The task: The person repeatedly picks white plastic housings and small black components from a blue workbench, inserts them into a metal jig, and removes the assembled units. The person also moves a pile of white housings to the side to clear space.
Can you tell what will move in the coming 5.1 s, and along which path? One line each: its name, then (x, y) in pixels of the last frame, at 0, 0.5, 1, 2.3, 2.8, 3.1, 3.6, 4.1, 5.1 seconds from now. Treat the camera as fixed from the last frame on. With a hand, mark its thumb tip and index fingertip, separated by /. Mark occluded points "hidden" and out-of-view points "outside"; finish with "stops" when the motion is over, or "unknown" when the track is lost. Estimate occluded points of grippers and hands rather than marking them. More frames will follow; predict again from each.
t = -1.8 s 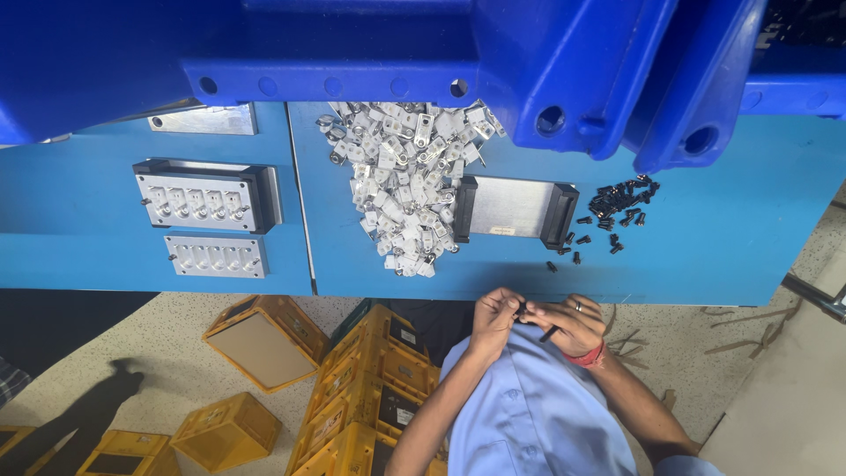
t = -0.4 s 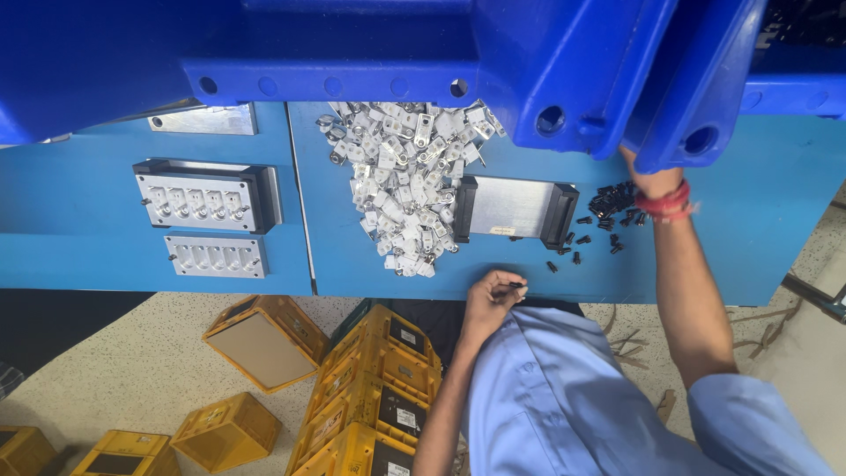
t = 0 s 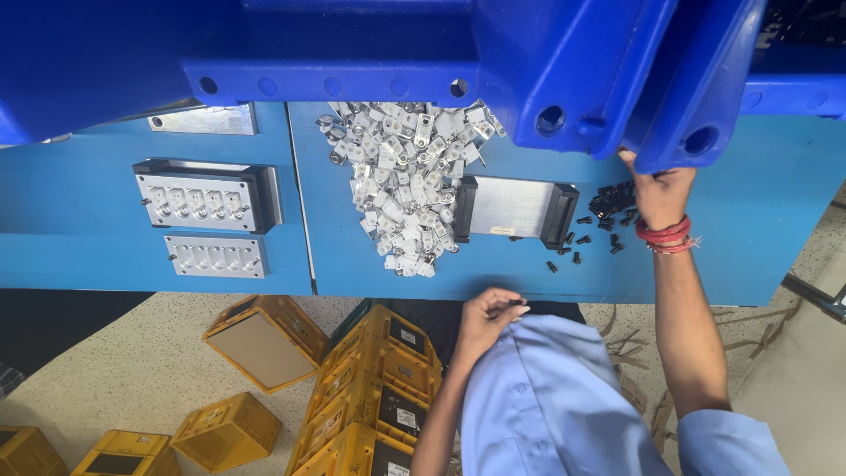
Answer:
thin black hand tool: hidden hidden (548, 362) (570, 313) (555, 329) (570, 330) hidden hidden (504, 324)
small black pin: (516, 304) (503, 325) (511, 339) hidden hidden hidden hidden (526, 270) (526, 270)
left hand: (521, 308)/(518, 299) (502, 327)/(500, 319) (510, 337)/(506, 334) (555, 306)/(548, 278) (546, 334)/(545, 289) (559, 351)/(564, 291) (763, 190)/(763, 175) (829, 85)/(838, 53) (478, 313)/(458, 292)
right hand: (626, 154)/(632, 152) (577, 261)/(580, 256) (516, 365)/(526, 350) (561, 304)/(560, 295) (551, 335)/(553, 320) (551, 342)/(556, 330) (522, 297)/(517, 284) (585, 217)/(580, 208) (516, 312)/(499, 311)

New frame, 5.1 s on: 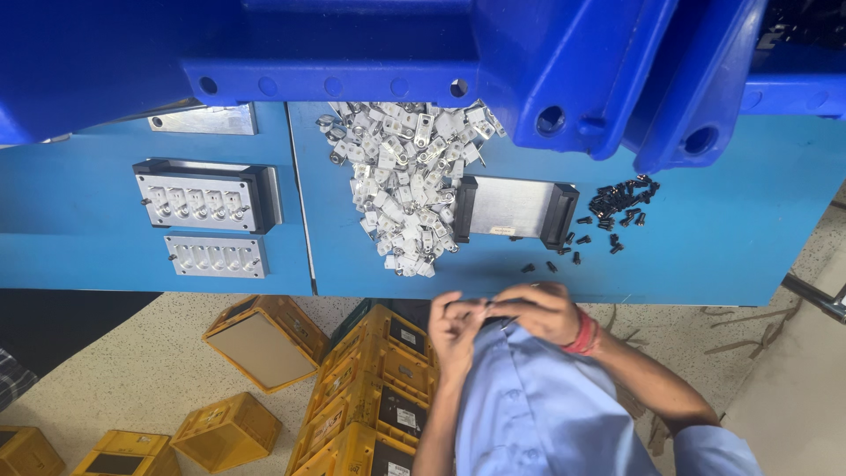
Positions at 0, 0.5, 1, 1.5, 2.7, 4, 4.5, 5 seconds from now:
five-slot metal jig plate: (215, 255) (215, 255) (215, 255) (216, 254) (520, 219) stops
thin black hand tool: (505, 323) (491, 322) (478, 321) hidden (593, 342) (525, 329) (517, 332) (509, 334)
white plastic housing: hidden hidden hidden hidden hidden (470, 301) (486, 318) (478, 317)
left hand: (479, 312)/(459, 291) (458, 344)/(420, 308) (276, 260)/(284, 213) (222, 265)/(208, 243) (513, 228)/(549, 181) (479, 299)/(465, 302) (493, 312)/(490, 295) (482, 317)/(481, 301)
right hand: (517, 310)/(500, 309) (472, 349)/(460, 339) (478, 324)/(477, 316) (521, 320)/(522, 310) (577, 335)/(577, 322) (500, 326)/(498, 319) (502, 329)/(502, 321) (528, 359)/(515, 344)

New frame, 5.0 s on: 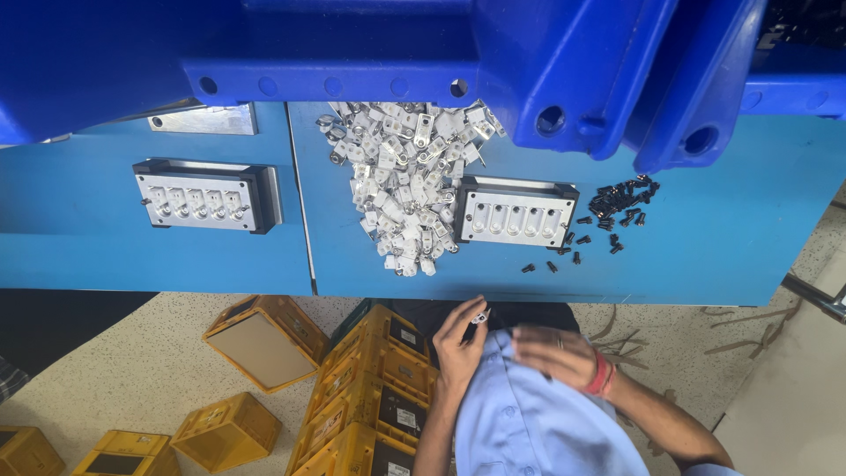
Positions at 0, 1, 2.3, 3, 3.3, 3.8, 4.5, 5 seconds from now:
thin black hand tool: (510, 335) hidden (551, 271) (513, 263) (519, 279) (511, 277) (513, 314) (516, 342)
white plastic housing: (478, 317) (552, 232) (551, 222) stops
white plastic housing: hidden hidden (473, 262) (478, 268) (483, 268) (485, 267) (491, 301) (481, 311)
left hand: (483, 317)/(482, 301) (462, 264)/(443, 249) (477, 270)/(473, 260) (481, 274)/(482, 260) (486, 277)/(490, 255) (490, 275)/(490, 250) (491, 305)/(491, 284) (484, 315)/(485, 293)
right hand: (529, 359)/(516, 344) (538, 245)/(559, 223) (534, 277)/(521, 246) (507, 266)/(506, 248) (508, 283)/(496, 271) (509, 279)/(497, 262) (507, 307)/(503, 290) (533, 359)/(521, 347)

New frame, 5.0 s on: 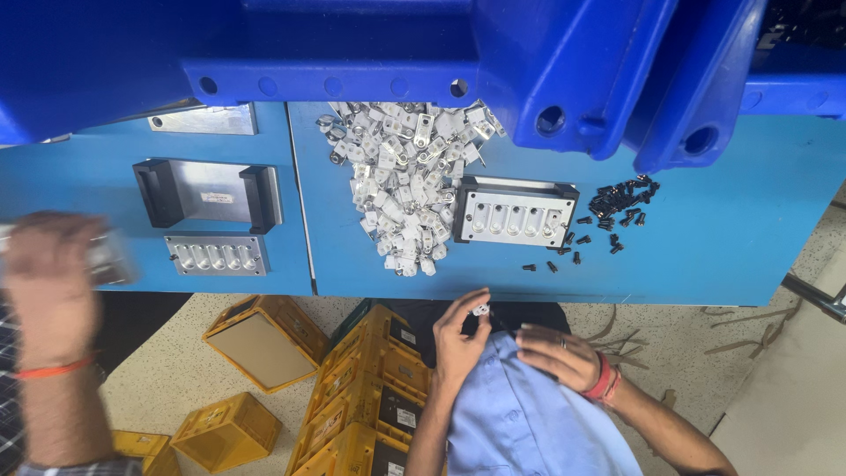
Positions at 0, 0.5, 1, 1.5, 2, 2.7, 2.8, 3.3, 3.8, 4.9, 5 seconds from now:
white plastic housing: (481, 311) (482, 312) (524, 291) (534, 222) (534, 222) (534, 222) (534, 222) (534, 222) hidden (538, 220) (538, 220)
white plastic housing: hidden hidden hidden hidden (485, 290) (489, 306) (491, 307) (516, 308) (518, 225) stops
small black pin: (529, 267) (529, 267) (529, 267) (529, 267) (518, 301) hidden hidden hidden hidden hidden hidden
left hand: (484, 314)/(485, 292) (486, 318)/(489, 296) (510, 330)/(493, 283) (448, 260)/(435, 253) (490, 291)/(481, 287) (493, 309)/(496, 289) (493, 309)/(497, 290) (516, 338)/(507, 292) (443, 252)/(422, 247) (477, 314)/(475, 299) (478, 313)/(475, 299)
right hand: (533, 359)/(521, 347) (517, 356)/(510, 340) (522, 304)/(526, 280) (536, 251)/(549, 225) (521, 308)/(525, 293) (536, 359)/(525, 346) (529, 364)/(519, 349) (507, 324)/(513, 297) (510, 236)/(521, 209) (532, 237)/(543, 210) (531, 236)/(542, 209)

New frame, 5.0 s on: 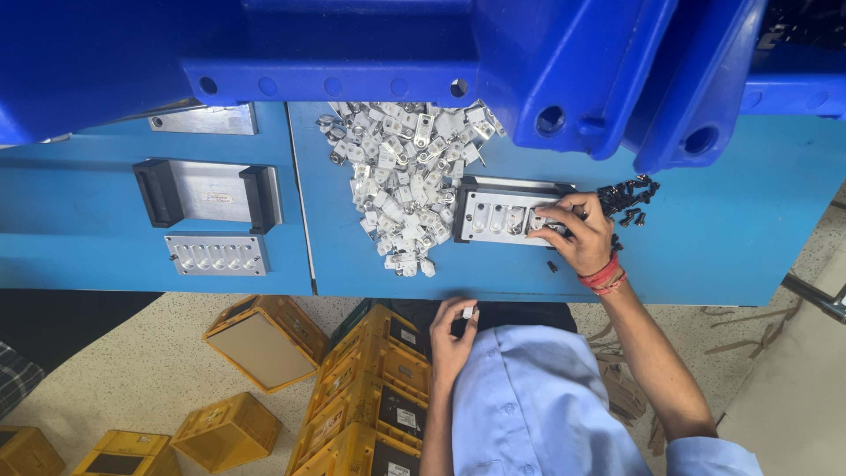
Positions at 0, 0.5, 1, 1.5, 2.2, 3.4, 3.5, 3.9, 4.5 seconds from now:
white plastic housing: (468, 313) (465, 312) (463, 312) (465, 313) (477, 311) (489, 314) (490, 314) (475, 322) (480, 322)
left hand: (477, 314)/(474, 300) (475, 313)/(472, 299) (471, 315)/(467, 301) (475, 314)/(472, 300) (485, 315)/(482, 299) (487, 323)/(489, 304) (488, 329)/(491, 312) (484, 325)/(483, 307) (486, 325)/(488, 306)
right hand: (530, 237)/(541, 210) (514, 246)/(531, 207) (517, 235)/(522, 211) (516, 235)/(528, 219) (553, 281)/(549, 265) (499, 328)/(496, 318) (495, 331)/(499, 319) (513, 318)/(503, 307) (509, 365)/(501, 353)

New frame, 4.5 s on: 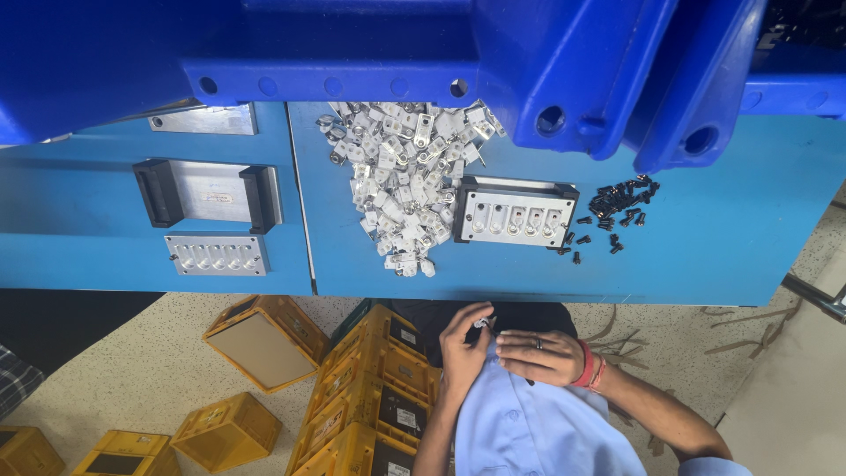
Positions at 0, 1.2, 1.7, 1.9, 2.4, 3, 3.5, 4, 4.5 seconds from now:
thin black hand tool: (513, 356) hidden hidden hidden hidden hidden (525, 341) (579, 326) (596, 298)
white plastic housing: (481, 323) (499, 218) stops
white plastic housing: (427, 267) (427, 267) (441, 270) (471, 303) (487, 316) (487, 316) (492, 313) (484, 249) (481, 217)
left hand: (487, 325)/(489, 306) (443, 308)/(435, 291) (439, 281)/(435, 270) (474, 305)/(466, 305) (488, 325)/(494, 311) (494, 320)/(492, 301) (495, 318)/(497, 299) (486, 263)/(485, 244) (482, 237)/(472, 206)
right hand: (510, 366)/(502, 354) (510, 244)/(523, 216) (571, 270)/(582, 256) (571, 274)/(571, 266) (499, 336)/(503, 323) (528, 316)/(518, 305) (525, 357)/(513, 345) (561, 339)/(567, 329) (584, 298)/(590, 293)

